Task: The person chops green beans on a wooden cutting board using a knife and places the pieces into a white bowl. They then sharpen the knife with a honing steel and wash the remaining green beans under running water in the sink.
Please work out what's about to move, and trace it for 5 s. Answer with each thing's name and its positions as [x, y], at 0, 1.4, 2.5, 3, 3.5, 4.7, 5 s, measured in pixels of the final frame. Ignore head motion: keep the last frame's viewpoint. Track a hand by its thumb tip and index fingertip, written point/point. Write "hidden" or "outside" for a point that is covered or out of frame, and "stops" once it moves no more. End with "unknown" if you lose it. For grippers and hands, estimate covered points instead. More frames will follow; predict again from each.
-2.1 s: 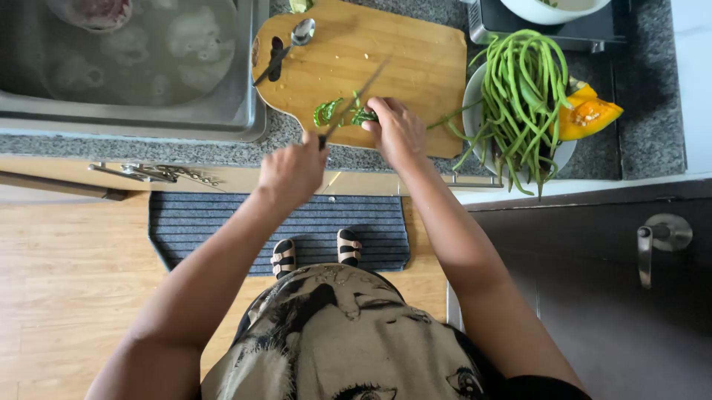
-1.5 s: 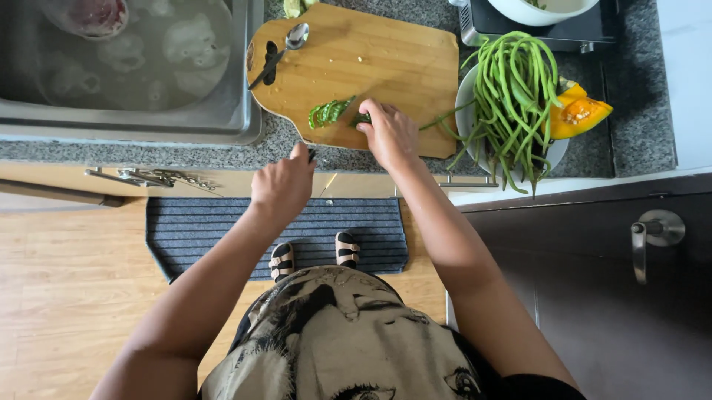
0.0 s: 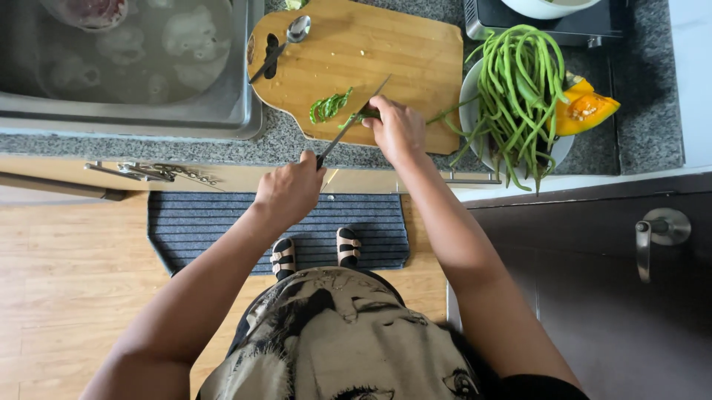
black-handled kitchen knife: [339, 136] [353, 127] stops
left hand: [320, 172]/[305, 173] [338, 165]/[324, 166] [333, 162]/[316, 162] [338, 161]/[321, 163] [340, 157]/[323, 158] [339, 158]/[322, 164] [348, 157]/[330, 164]
right hand: [366, 123]/[369, 111] [373, 118]/[372, 112] [377, 113]/[377, 110] [380, 111]/[379, 110] [381, 112]/[378, 111] [381, 116]/[378, 111] [378, 122]/[381, 114]

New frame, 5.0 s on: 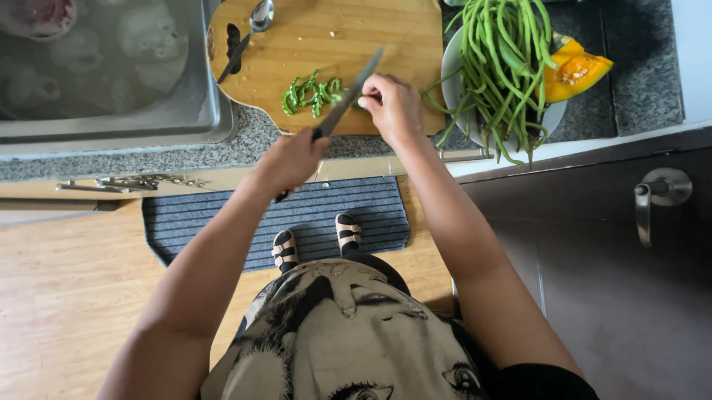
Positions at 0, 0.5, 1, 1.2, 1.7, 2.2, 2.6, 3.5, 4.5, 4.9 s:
black-handled kitchen knife: [335, 114] [337, 114] [334, 137] [333, 140] [338, 126] [316, 112] [328, 116] [328, 110] [344, 118] [352, 116]
left hand: [332, 143]/[316, 152] [321, 146]/[307, 138] [309, 173]/[296, 164] [309, 176]/[293, 172] [314, 158]/[301, 157] [304, 147]/[284, 153] [310, 153]/[292, 154] [314, 148]/[294, 151] [329, 154]/[311, 155] [339, 154]/[323, 153]
right hand: [361, 102]/[364, 94] [360, 115]/[371, 98] [365, 117]/[376, 102] [364, 117]/[373, 105] [360, 117]/[370, 101] [363, 103]/[363, 91] [362, 101]/[362, 97] [361, 98]/[361, 98] [374, 99]/[370, 95] [374, 103]/[369, 98]

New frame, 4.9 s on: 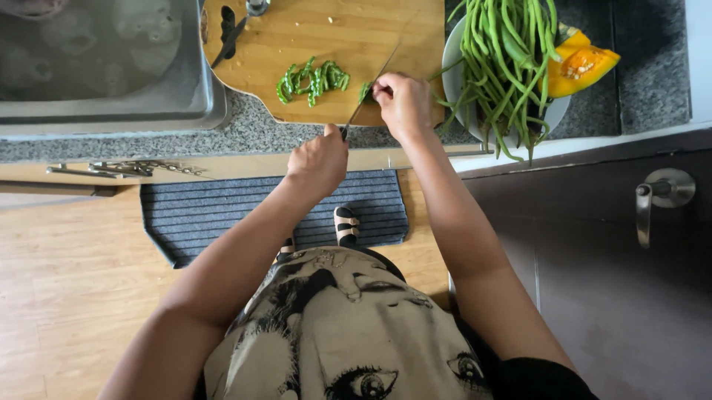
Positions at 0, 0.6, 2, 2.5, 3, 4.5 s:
black-handled kitchen knife: [358, 108] [350, 120] [333, 132] [341, 121] [306, 103] [186, 97]
dark green bitter gourd piece: [373, 90] [369, 98] [353, 104] [351, 104] hidden hidden
pile of thin green vegetable slices: [313, 81] [313, 81] [313, 81] [313, 81] [288, 90] [261, 127]
left hand: [344, 145]/[327, 144] [336, 156]/[318, 159] [323, 167]/[305, 171] [334, 159]/[316, 164] [296, 134]/[273, 138] [161, 164]/[142, 146]
right hand: [381, 94]/[376, 90] [383, 95]/[376, 92] [369, 100]/[364, 101] [359, 100]/[359, 100] [346, 86]/[344, 80] [259, 110]/[263, 119]

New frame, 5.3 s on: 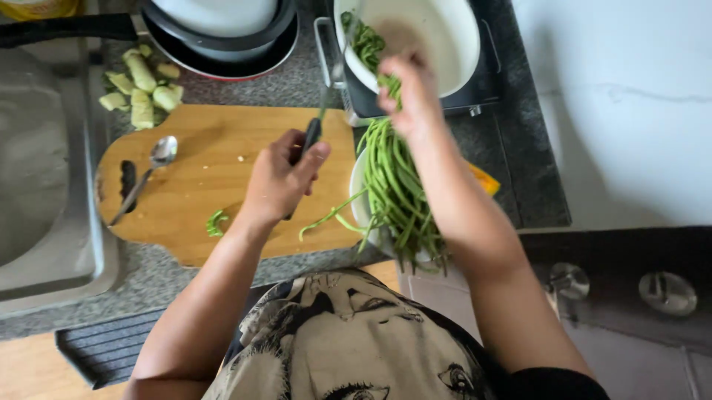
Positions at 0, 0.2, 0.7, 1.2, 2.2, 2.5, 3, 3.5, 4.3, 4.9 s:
black-handled kitchen knife: [323, 108] [371, 98] [296, 117] [156, 186] [186, 201] [241, 157] [280, 129] [267, 146] [171, 180] [152, 209]
pile of thin green vegetable slices: [390, 87] [412, 66] [377, 77] stops
green okra pod: hidden hidden hidden hidden hidden hidden hidden [399, 168] [380, 141] [252, 165]
left hand: [322, 147]/[318, 155] [366, 145]/[360, 150] [302, 160]/[297, 168] [167, 222]/[166, 228] [184, 249]/[180, 250] [235, 204]/[237, 206] [282, 174]/[280, 182] [265, 188]/[273, 182] [161, 223]/[177, 204] [152, 242]/[148, 209]
right hand: [384, 66]/[400, 60] [403, 19]/[417, 30] [408, 40]/[413, 23] [186, 255]/[182, 237] [218, 212]/[234, 227] [304, 123]/[301, 151] [398, 65]/[384, 55] [375, 194]/[396, 176] [361, 153]/[355, 151] [217, 185]/[215, 164]

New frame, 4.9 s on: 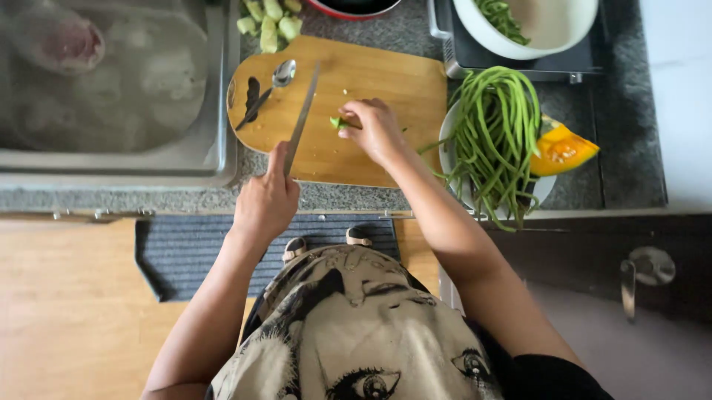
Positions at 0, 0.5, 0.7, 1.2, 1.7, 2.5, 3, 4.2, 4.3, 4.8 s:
black-handled kitchen knife: [293, 148] [321, 149] [322, 152] [322, 151] [327, 147] [328, 139] [313, 140] [326, 132] [336, 127] [320, 145]
green okra pod: [352, 123] [346, 119] [347, 122] [348, 122] [348, 120] [346, 114] [352, 106] [343, 120] [346, 122] [347, 127]
left hand: [290, 182]/[288, 148] [302, 202]/[312, 154] [302, 203]/[313, 155] [297, 209]/[310, 154] [304, 200]/[316, 149] [312, 188]/[323, 139] [304, 176]/[301, 135] [296, 172]/[320, 128] [309, 163]/[333, 123] [290, 188]/[311, 144]
right hand: [338, 135]/[341, 113] [343, 128]/[342, 116] [345, 129]/[343, 116] [346, 129]/[343, 118] [347, 127]/[344, 116] [347, 121]/[345, 112] [352, 101]/[353, 103] [348, 120]/[347, 116] [349, 118]/[349, 119] [356, 125]/[358, 122]

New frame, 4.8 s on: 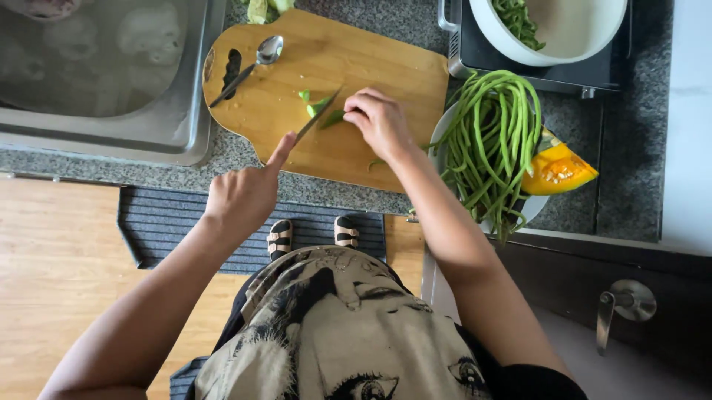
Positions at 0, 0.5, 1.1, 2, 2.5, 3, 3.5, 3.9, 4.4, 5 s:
black-handled kitchen knife: [299, 134] [310, 131] [312, 136] [327, 126] [274, 120] [295, 131] [379, 94] [465, 82] [475, 68] [216, 59]
green okra pod: [332, 117] [330, 115] [330, 115] [338, 114] [323, 110] [377, 91] [446, 66] outside [578, 35] [578, 35]
left hand: [263, 178]/[289, 132] [267, 174]/[301, 127] [272, 180]/[302, 136] [286, 168]/[322, 122] [268, 158]/[266, 107] [284, 171]/[293, 124] [355, 147]/[366, 88] [441, 130]/[452, 82] [456, 118]/[463, 67] [248, 115]/[229, 91]
right hand: [342, 115]/[344, 112] [344, 110]/[337, 109] [345, 113]/[354, 107] [350, 112]/[349, 110] [338, 119]/[313, 92] [343, 127]/[335, 129] [438, 87]/[429, 57] [591, 14]/outside outside [290, 100]/[279, 96]

